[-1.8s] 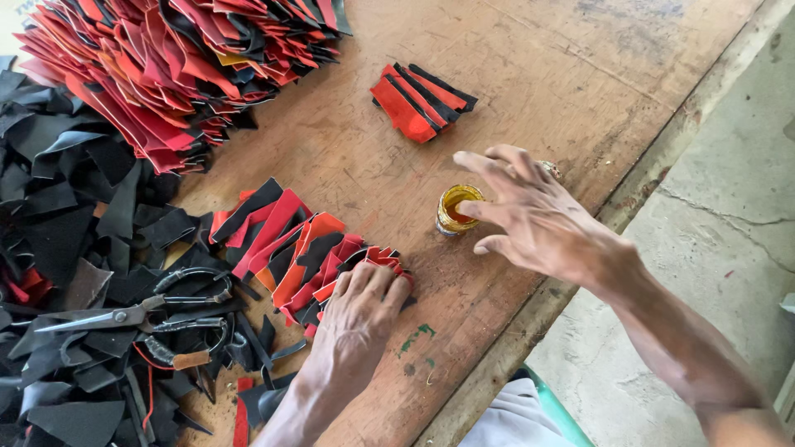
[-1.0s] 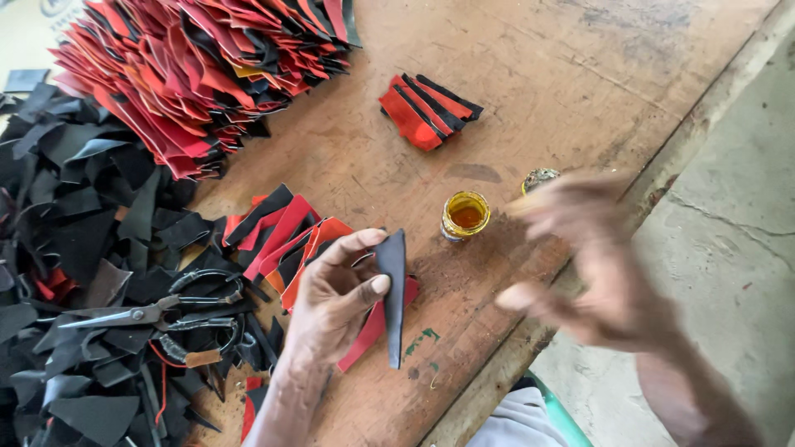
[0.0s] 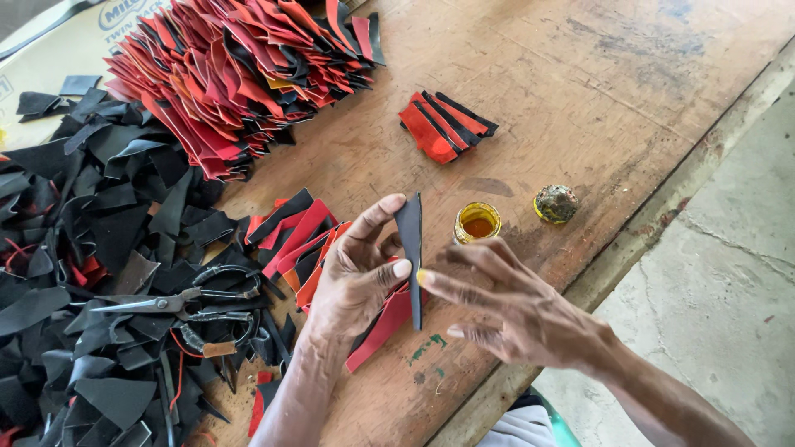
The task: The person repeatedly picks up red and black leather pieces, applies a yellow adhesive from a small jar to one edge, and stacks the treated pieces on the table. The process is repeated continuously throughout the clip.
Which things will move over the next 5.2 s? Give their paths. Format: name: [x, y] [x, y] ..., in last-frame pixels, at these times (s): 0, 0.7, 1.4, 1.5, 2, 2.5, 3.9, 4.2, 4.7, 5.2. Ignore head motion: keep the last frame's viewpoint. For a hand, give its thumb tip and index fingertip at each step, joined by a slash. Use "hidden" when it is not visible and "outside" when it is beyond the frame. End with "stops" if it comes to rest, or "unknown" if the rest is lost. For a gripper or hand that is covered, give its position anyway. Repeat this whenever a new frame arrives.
black wedge-shaped leather piece: [412, 248] [410, 236] [424, 258] [427, 267] [425, 247] [384, 172] [429, 142] [424, 146] stops
crimson tapered leather piece: [383, 328] [383, 328] [383, 328] [383, 328] [383, 328] [383, 328] [383, 328] [383, 328] [383, 328] [390, 298]
left hand: [405, 269]/[398, 203] [405, 256]/[394, 191] [413, 279]/[413, 211] [421, 285]/[419, 214] [417, 266]/[411, 198] [376, 175]/[387, 157] [429, 155]/[421, 134] [411, 263]/[421, 246] [388, 338]/[399, 305] [383, 300]/[381, 274]
right hand: [451, 342]/[428, 283] [444, 317]/[431, 275] [475, 267]/[439, 252] [476, 256]/[456, 227] [458, 291]/[429, 267] [477, 286]/[468, 260] [502, 241]/[502, 186] [502, 265]/[488, 210] [481, 272]/[470, 240] [509, 257]/[511, 208]

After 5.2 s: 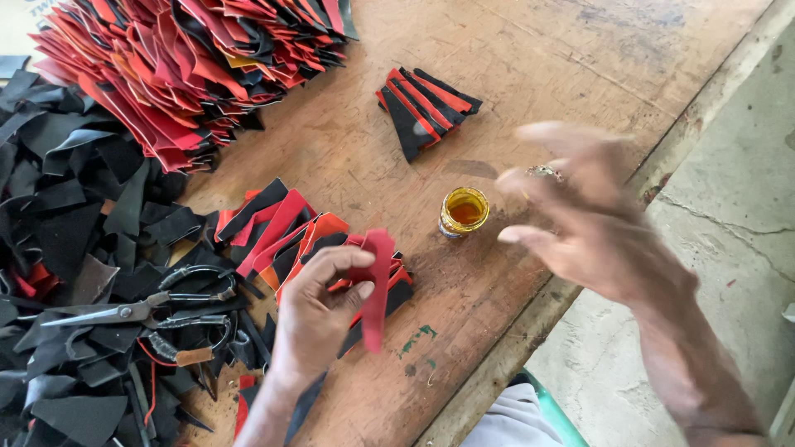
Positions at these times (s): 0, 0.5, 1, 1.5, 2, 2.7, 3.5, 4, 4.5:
crimson tapered leather piece: [375, 286] [397, 283] [392, 259] [392, 232] [402, 239] [412, 248] [400, 129] stops
left hand: [369, 289]/[366, 263] [389, 301]/[389, 241] [386, 285]/[382, 210] [389, 260]/[376, 185] [397, 264]/[390, 191] [402, 270]/[395, 208] [399, 141]/[388, 115] [405, 144]/[392, 118] [398, 301]/[398, 294]
right hand: [500, 239]/[502, 188] [438, 328]/[426, 226] [430, 338]/[414, 251] [433, 334]/[427, 266] [451, 300]/[411, 282] [460, 222]/[484, 150] [493, 230]/[533, 144] [490, 239]/[513, 160] [497, 261]/[479, 210]

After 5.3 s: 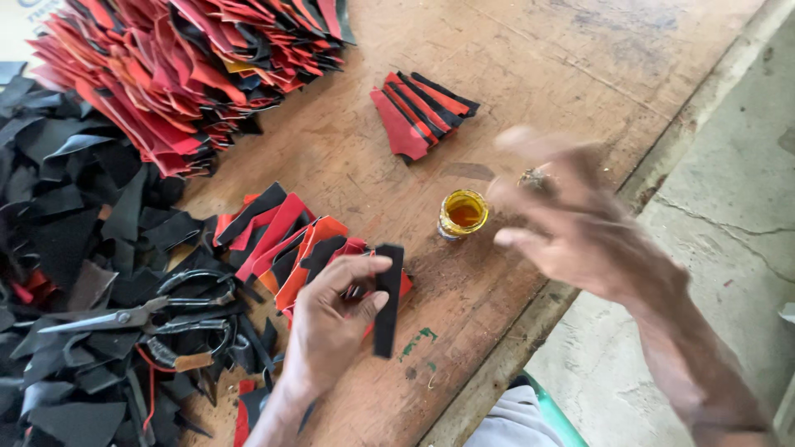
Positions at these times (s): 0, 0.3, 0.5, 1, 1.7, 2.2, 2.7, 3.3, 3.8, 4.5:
narrow black leather strip: [388, 300] [398, 294] [408, 297] [409, 267] [397, 231] [428, 279] [373, 157] [386, 125] [398, 133] [399, 126]
left hand: [384, 303]/[384, 270] [391, 297]/[386, 245] [397, 300]/[396, 246] [398, 281]/[391, 215] [394, 247]/[377, 179] [424, 295]/[419, 217] [364, 179]/[373, 149] [387, 135]/[380, 120] [401, 143]/[395, 127] [377, 315]/[386, 271]
right hand: [498, 240]/[499, 207] [457, 321]/[458, 235] [440, 333]/[431, 221] [436, 339]/[424, 255] [436, 348]/[407, 322] [456, 223]/[441, 178] [503, 234]/[550, 153] [512, 227]/[551, 147] [500, 239]/[526, 163] [481, 249]/[460, 211]

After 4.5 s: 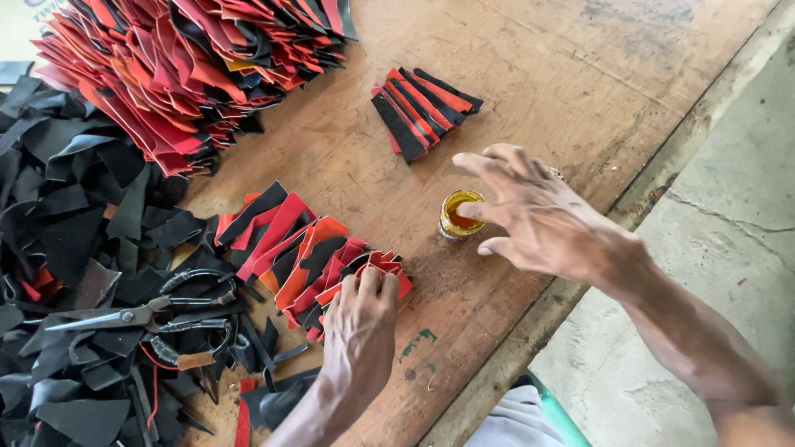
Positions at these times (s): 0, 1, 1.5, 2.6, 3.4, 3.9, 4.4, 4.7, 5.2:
wide orange-red leather piece: [404, 287] [390, 295] [399, 302] [382, 254] [376, 186] [346, 89] [342, 87] [379, 122] [396, 129]
left hand: [377, 320]/[386, 276] [381, 286]/[370, 237] [386, 294]/[382, 233] [375, 258]/[359, 190] [361, 196]/[368, 175] [358, 137]/[365, 122] [348, 118]/[360, 96] [379, 134]/[372, 114] [399, 144]/[382, 127]
right hand: [482, 254]/[461, 215] [452, 325]/[450, 238] [427, 340]/[409, 229] [436, 351]/[404, 336] [497, 230]/[553, 160] [511, 244]/[549, 177] [495, 350]/[447, 262] [485, 340]/[437, 256] [482, 334]/[441, 253]

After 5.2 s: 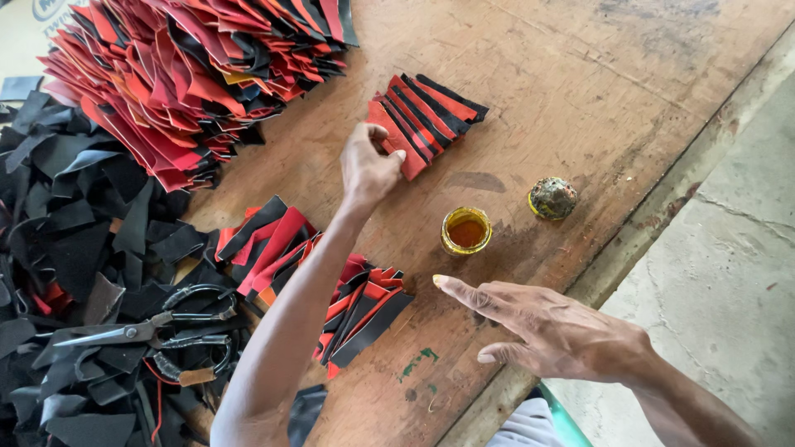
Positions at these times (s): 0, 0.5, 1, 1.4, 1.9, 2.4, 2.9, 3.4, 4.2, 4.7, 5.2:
curved black leather strip: [370, 329] [370, 329] [370, 329] [370, 329] [389, 321] [402, 357] [404, 325] [396, 308] [393, 340] [385, 297] [363, 192]
left hand: [400, 155]/[383, 138] [404, 258]/[403, 248] [368, 348]/[380, 322] [372, 348]/[377, 315] [384, 331]/[381, 319] [391, 323]/[394, 287] [387, 309]/[390, 257] [384, 299]/[382, 246] [388, 324]/[388, 267] [376, 301]/[369, 242] [349, 218]/[359, 186]
right hand: [480, 360]/[438, 274] [514, 297]/[490, 232] [480, 280]/[461, 239] [508, 282]/[492, 241] [509, 322]/[522, 259] [441, 375]/[437, 257] [434, 376]/[415, 293] [435, 368]/[411, 341] [432, 281]/[405, 280] [437, 352]/[399, 344] [469, 327]/[461, 294]

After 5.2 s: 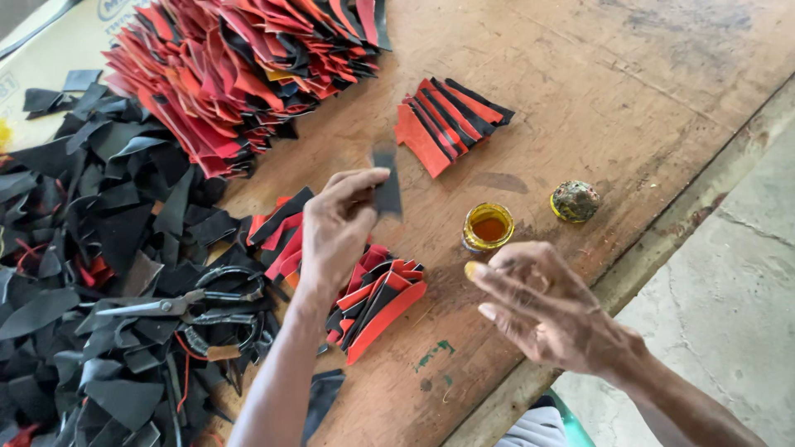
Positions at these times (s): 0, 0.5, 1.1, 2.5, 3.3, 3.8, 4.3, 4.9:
curved black leather strip: [386, 183] [406, 140] [411, 145] stops
narrow orange-red leather strip: [386, 319] [386, 319] [386, 319] [406, 322] [396, 271] [398, 255] [418, 299] [424, 309]
left hand: [371, 207]/[382, 177] [415, 156]/[405, 136] [429, 201]/[433, 195] [399, 303]/[405, 244] [388, 251]/[378, 194] [392, 239]/[380, 183] [411, 279]/[415, 217] [418, 289]/[424, 224]
right hand: [481, 313]/[475, 276] [511, 279]/[517, 222] [501, 274]/[482, 221] [445, 359]/[441, 246] [440, 369]/[412, 320] [426, 384]/[404, 338] [452, 277]/[437, 248] [461, 290]/[434, 280]

